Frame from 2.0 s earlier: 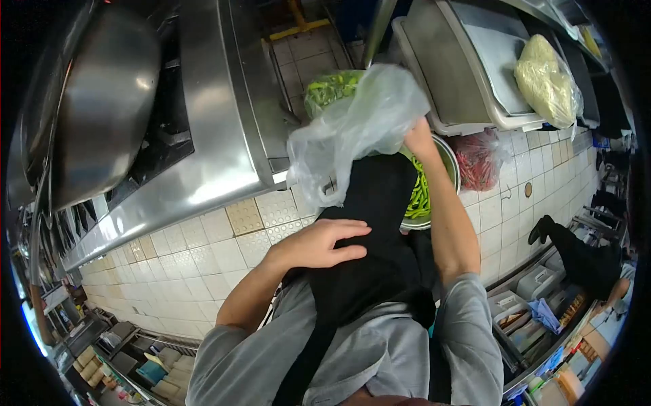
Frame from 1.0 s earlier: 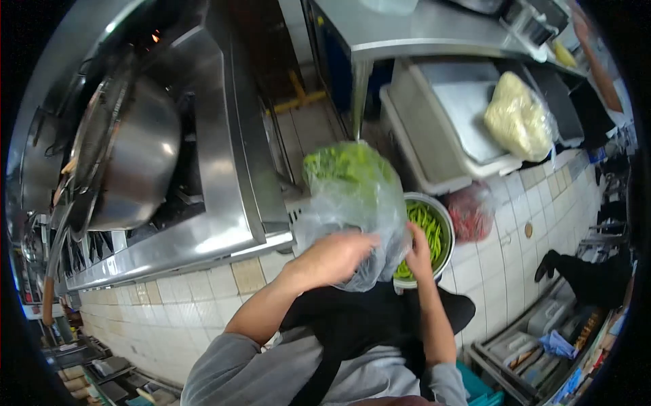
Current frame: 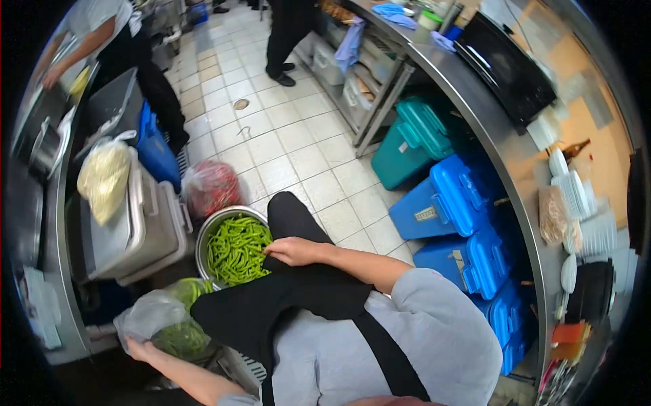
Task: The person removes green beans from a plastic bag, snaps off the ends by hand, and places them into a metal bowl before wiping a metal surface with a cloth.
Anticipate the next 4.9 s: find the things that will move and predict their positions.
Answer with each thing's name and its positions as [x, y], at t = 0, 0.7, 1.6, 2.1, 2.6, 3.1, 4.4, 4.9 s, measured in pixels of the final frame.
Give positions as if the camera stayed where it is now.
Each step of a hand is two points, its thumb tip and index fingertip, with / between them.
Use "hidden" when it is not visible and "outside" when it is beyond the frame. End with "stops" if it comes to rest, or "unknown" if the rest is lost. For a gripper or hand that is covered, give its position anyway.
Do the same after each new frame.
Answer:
translucent plastic bag: [158, 323] [159, 317] [154, 337] [191, 343] [188, 335] [185, 344] [187, 334] [188, 331]
left hand: [129, 343]/[131, 344] [119, 323]/[111, 330] [167, 336]/[158, 335] [211, 342]/[211, 343] [178, 306]/[175, 302] [189, 327]/[182, 324] [175, 327]/[165, 324] [182, 335]/[182, 334]
right hand: [272, 255]/[267, 252] [290, 255]/[283, 251] [268, 258]/[261, 256] [260, 271]/[255, 270] [259, 287]/[254, 286] [247, 312]/[242, 314] [190, 319]/[183, 320] [188, 323]/[182, 325]

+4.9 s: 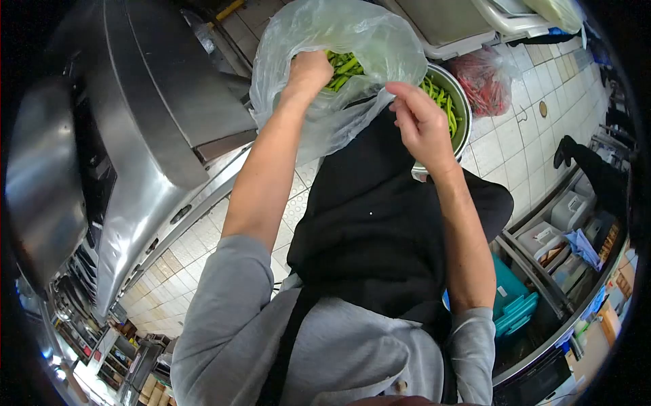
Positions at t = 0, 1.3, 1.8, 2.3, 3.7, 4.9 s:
curved green bean: hidden [332, 72] [333, 66] [353, 144] [399, 180] [425, 169]
slender green bean: hidden hidden hidden [388, 141] [414, 216] hidden
left hand: [323, 60]/[320, 57] [325, 88]/[332, 79] [356, 70]/[346, 69] [354, 159]/[357, 144] [406, 187]/[401, 195] [430, 160]/[441, 158]
right hand: [399, 104]/[393, 89] [385, 146]/[388, 121] [389, 152]/[392, 126] [404, 158]/[388, 143] [413, 209]/[412, 193] [434, 198]/[422, 182]

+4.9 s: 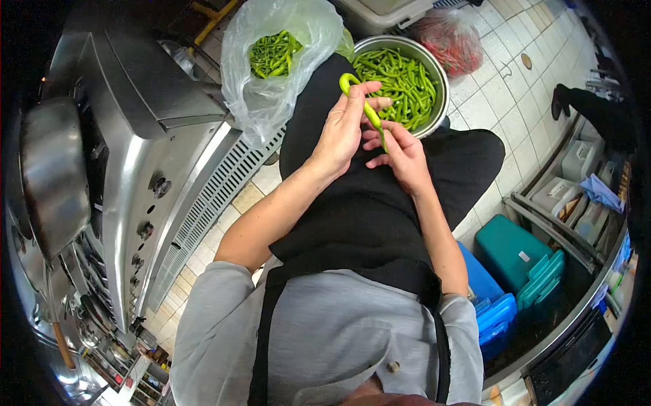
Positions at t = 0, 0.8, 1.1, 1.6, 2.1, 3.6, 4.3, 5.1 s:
curved green bean: [363, 104] [363, 112] [364, 113] [391, 123] [415, 97] hidden hidden hidden
short green bean: hidden hidden hidden hidden hidden [261, 56] [318, 88] [407, 155]
bunch of green bean ends: hidden hidden hidden hidden [398, 151] [397, 138] [390, 152] [417, 154]
left hand: [352, 86]/[376, 90] [369, 118]/[377, 108] [373, 119]/[375, 117] [400, 132]/[398, 135] [421, 99]/[405, 115] [270, 61]/[259, 59] [367, 153]/[364, 152] [403, 158]/[408, 147]
right hand: [384, 132]/[372, 123] [376, 143]/[365, 140] [382, 146]/[379, 150] [395, 161]/[391, 155] [398, 158]/[392, 152] [396, 143]/[388, 139] [384, 154]/[379, 149] [416, 157]/[408, 160]

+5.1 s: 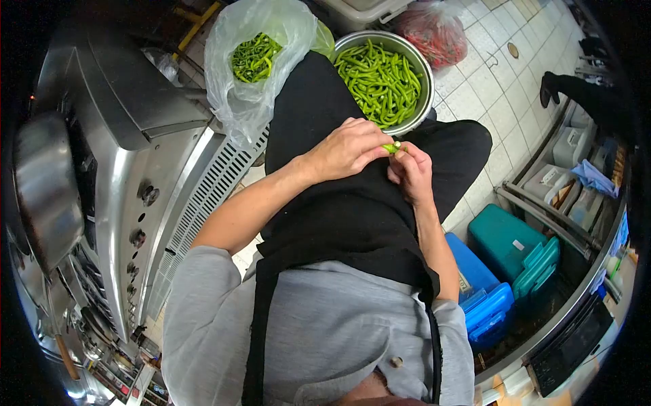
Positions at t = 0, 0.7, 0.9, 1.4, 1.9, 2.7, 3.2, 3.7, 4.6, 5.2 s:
short green bean: hidden hidden hidden [241, 57] [365, 129] [376, 135] hidden hidden hidden hidden
straight green bean: hidden hidden hidden hidden hidden hidden hidden hidden [347, 122] [361, 125]
bunch of green bean ends: [399, 148] [389, 135] [381, 134] [382, 132] [374, 141] [384, 150] [386, 139] [384, 137] [376, 142] [377, 145]
left hand: [384, 153]/[389, 142] [257, 41]/[254, 35] [264, 66]/[260, 65] [250, 62]/[250, 65] [359, 129]/[366, 122] [379, 129]/[382, 137] [254, 47]/[254, 43] [257, 62]/[253, 56] [342, 121]/[342, 107] [362, 127]/[360, 98]
right hand: [398, 151]/[390, 154] [388, 140]/[377, 139] [382, 138]/[372, 138] [381, 136]/[372, 137] [375, 145]/[364, 141] [380, 152]/[373, 152] [383, 141]/[375, 143] [382, 139]/[375, 141] [372, 147]/[362, 145] [370, 153]/[362, 150]

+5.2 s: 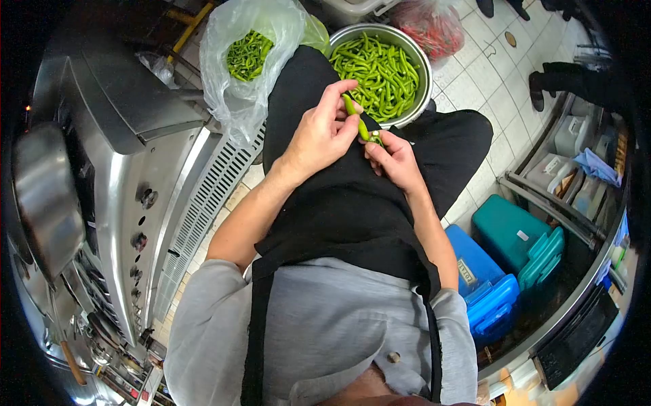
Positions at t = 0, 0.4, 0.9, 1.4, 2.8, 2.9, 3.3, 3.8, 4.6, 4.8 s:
translucent plastic bag: [249, 61] [249, 61] [249, 61] [249, 61] [245, 54] [247, 58] [264, 56] [256, 61] stops
curved green bean: hidden hidden hidden hidden hidden hidden hidden hidden [260, 65] [328, 98]
bunch of green bean ends: [374, 137] [378, 140] [383, 139] [350, 119] hidden hidden hidden hidden hidden hidden
left hand: [358, 119]/[355, 90] [367, 128]/[365, 99] [383, 83]/[373, 68] [263, 98]/[235, 76] [243, 89]/[242, 86] [235, 64]/[237, 67] [288, 63]/[294, 55] [237, 58]/[240, 52] [263, 93]/[257, 92] [324, 125]/[316, 116]
right hand: [368, 146]/[360, 143] [371, 148]/[367, 146] [377, 144]/[371, 142] [343, 128]/[339, 126] [279, 40]/[285, 16] [281, 49]/[286, 25] [351, 70]/[348, 62] [339, 77]/[338, 69] [327, 106]/[319, 96] [327, 114]/[319, 107]

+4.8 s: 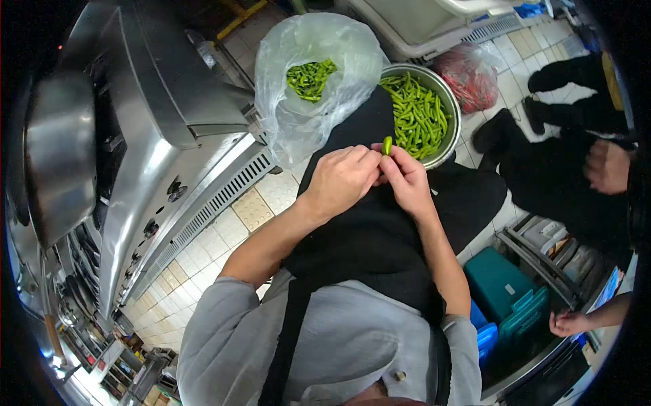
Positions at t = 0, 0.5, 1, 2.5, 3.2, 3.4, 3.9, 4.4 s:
curved green bean: [388, 146] [400, 165] [427, 174] hidden hidden hidden hidden hidden
thick green bean: hidden hidden hidden hidden [294, 77] [353, 93] [419, 155] [405, 155]
left hand: [379, 170]/[375, 161] [400, 155]/[399, 149] [432, 149]/[432, 158] [315, 72]/[314, 68] [293, 88]/[289, 97] [334, 128]/[330, 128] [396, 182]/[390, 164] [408, 164]/[409, 156]
right hand: [383, 160]/[374, 150] [403, 176]/[390, 171] [427, 188]/[418, 180] [418, 188]/[409, 180] [407, 180]/[397, 176] [400, 170]/[387, 167] [404, 173]/[394, 167] [401, 183]/[395, 172]

